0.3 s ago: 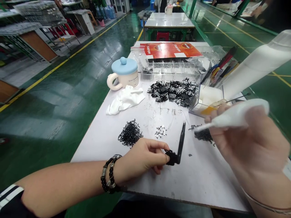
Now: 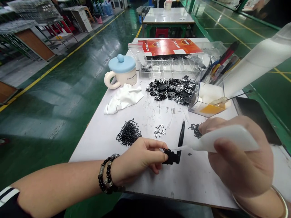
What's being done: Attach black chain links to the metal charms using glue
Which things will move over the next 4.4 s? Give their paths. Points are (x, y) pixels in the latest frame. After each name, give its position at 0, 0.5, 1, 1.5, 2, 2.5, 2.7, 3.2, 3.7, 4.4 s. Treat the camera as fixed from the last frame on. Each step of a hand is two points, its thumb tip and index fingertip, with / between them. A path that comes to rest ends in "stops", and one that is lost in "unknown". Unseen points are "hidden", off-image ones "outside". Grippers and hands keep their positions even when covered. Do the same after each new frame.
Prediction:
small white glue bottle: (221, 140) (214, 142) (217, 142) (217, 153) (217, 153) (165, 113) (158, 111) stops
thin metal rod: (236, 96) (236, 96) (236, 96) (236, 96) (236, 96) (236, 96) (236, 96) (235, 96) (200, 134) (191, 141)
right hand: (216, 138)/(217, 140) (206, 142)/(213, 146) (211, 143)/(216, 144) (207, 160)/(207, 148) (212, 155)/(213, 149) (166, 116)/(169, 108) (161, 113)/(162, 102) (245, 93)/(246, 87) (217, 123)/(232, 110) (206, 127)/(215, 117)

